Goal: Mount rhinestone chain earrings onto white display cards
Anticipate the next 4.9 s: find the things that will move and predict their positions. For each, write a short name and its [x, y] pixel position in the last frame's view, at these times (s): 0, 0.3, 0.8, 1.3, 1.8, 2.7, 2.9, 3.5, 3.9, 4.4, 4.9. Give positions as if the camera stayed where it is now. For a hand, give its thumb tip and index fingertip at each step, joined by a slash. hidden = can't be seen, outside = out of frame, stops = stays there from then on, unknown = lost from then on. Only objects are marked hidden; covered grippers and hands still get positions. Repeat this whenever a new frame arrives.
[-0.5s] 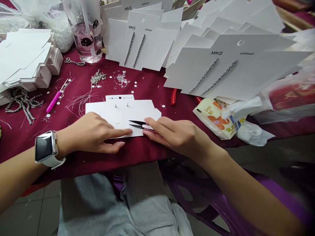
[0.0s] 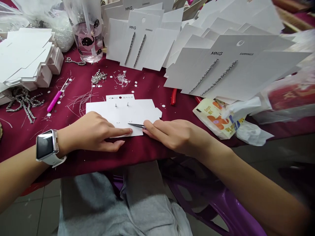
pink thread snips with black blades: [143, 127] [154, 122] [173, 108] [163, 122] [148, 121] [146, 121] [151, 117] [169, 108] [151, 113] [160, 108] [174, 120]
white display card with chain earrings: [123, 116] [123, 114] [124, 119] [123, 119] [123, 120] [122, 120] [122, 120] [120, 116] [117, 116] [114, 115] [107, 75]
left hand: [120, 142]/[131, 132] [120, 130]/[120, 130] [134, 113]/[135, 108] [134, 111]/[132, 111] [137, 110]/[133, 111] [138, 109]/[133, 111] [137, 103]/[133, 105] [98, 84]/[104, 61] [116, 105]/[111, 90] [107, 89]/[108, 89] [87, 53]/[90, 50]
right hand: [148, 128]/[144, 124] [150, 125]/[150, 117] [167, 111]/[156, 108] [167, 109]/[159, 122] [153, 109]/[156, 122] [150, 109]/[151, 118] [158, 105]/[155, 118] [165, 112]/[170, 103] [149, 120]/[148, 112] [147, 116]/[151, 104] [156, 116]/[167, 95]

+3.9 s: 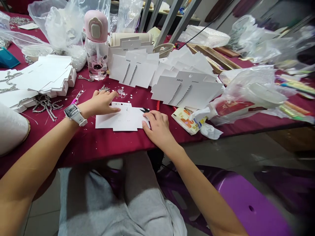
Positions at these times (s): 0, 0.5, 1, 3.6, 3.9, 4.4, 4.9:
pink thread snips with black blades: [146, 113] [151, 109] [159, 114] [159, 114] [159, 114] [159, 114] hidden
white display card with chain earrings: [121, 118] [121, 115] [124, 89] [197, 94] stops
white display card with chain earrings: [132, 71] [132, 71] [132, 71] [132, 71] [132, 71] [133, 62] [131, 125]
left hand: [121, 109]/[116, 99] [116, 98]/[116, 98] [113, 77]/[113, 75] [74, 82]/[64, 74] [105, 95]/[100, 88] [108, 91]/[104, 83] [108, 73]/[119, 90]
right hand: [144, 121]/[143, 116] [143, 118]/[145, 110] [149, 116]/[155, 104] unknown

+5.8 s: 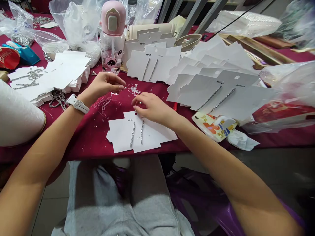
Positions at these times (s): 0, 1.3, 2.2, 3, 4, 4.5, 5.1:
white display card with chain earrings: [139, 132] [139, 132] [151, 107] [143, 108] [141, 109] [142, 107] [151, 105]
left hand: [125, 90]/[126, 87] [130, 94]/[120, 101] [144, 89]/[138, 93] [140, 98]/[139, 91] [143, 101]/[143, 92] [142, 99]/[142, 91] [140, 94]/[140, 88]
right hand: [135, 107]/[132, 109] [150, 97]/[148, 98] [182, 116]/[178, 115] [179, 106]/[177, 112] [143, 103]/[141, 105] [162, 102]/[160, 94] [170, 106]/[171, 105]

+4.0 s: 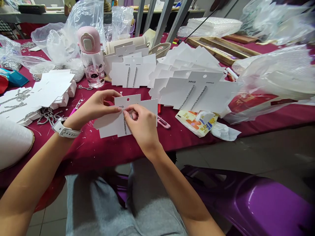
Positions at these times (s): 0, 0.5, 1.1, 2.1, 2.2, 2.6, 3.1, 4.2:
white display card with chain earrings: [124, 117] [125, 115] [131, 113] [139, 120] stops
left hand: [123, 110]/[123, 102] [121, 109]/[122, 101] [120, 104]/[121, 98] [126, 111]/[129, 104] stops
right hand: [124, 112]/[123, 113] [138, 110]/[136, 102] [144, 113]/[146, 112] [140, 113]/[142, 114] [139, 113]/[141, 115] [140, 113]/[141, 116] stops

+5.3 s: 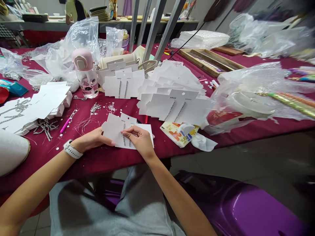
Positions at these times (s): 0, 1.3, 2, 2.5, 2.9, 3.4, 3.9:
white display card with chain earrings: [127, 132] [115, 136] stops
left hand: [117, 144]/[122, 132] [108, 150]/[107, 140] [106, 151]/[108, 141] [105, 151]/[106, 141] [104, 149]/[103, 140] [105, 149]/[105, 140] [105, 149]/[106, 139]
right hand: [123, 132]/[124, 133] [126, 143]/[119, 138] [118, 145]/[110, 141] [115, 150]/[105, 146] [119, 147]/[110, 144] [117, 144]/[116, 145] [113, 140]/[111, 141]

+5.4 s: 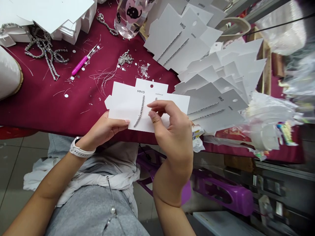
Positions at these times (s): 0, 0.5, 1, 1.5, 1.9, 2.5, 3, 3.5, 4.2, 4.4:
white display card with chain earrings: [147, 108] [147, 108] [146, 108] [147, 107] [147, 109] [132, 140] [131, 137] [129, 132] [130, 135] [131, 136]
left hand: [132, 122]/[132, 108] [132, 122]/[133, 109] [132, 121]/[135, 108] [131, 120]/[134, 106] [130, 126]/[129, 117] [121, 154]/[118, 138] [119, 153]/[118, 141] [115, 150]/[115, 137] [115, 148]/[113, 144] [115, 149]/[114, 143]
right hand: [151, 112]/[147, 108] [153, 111]/[148, 108] [150, 110]/[145, 108] [148, 112]/[144, 111] [144, 137]/[152, 131] [127, 155]/[135, 156] [127, 153]/[129, 156] [127, 150]/[127, 149] [123, 151]/[124, 154] [123, 152]/[123, 155]

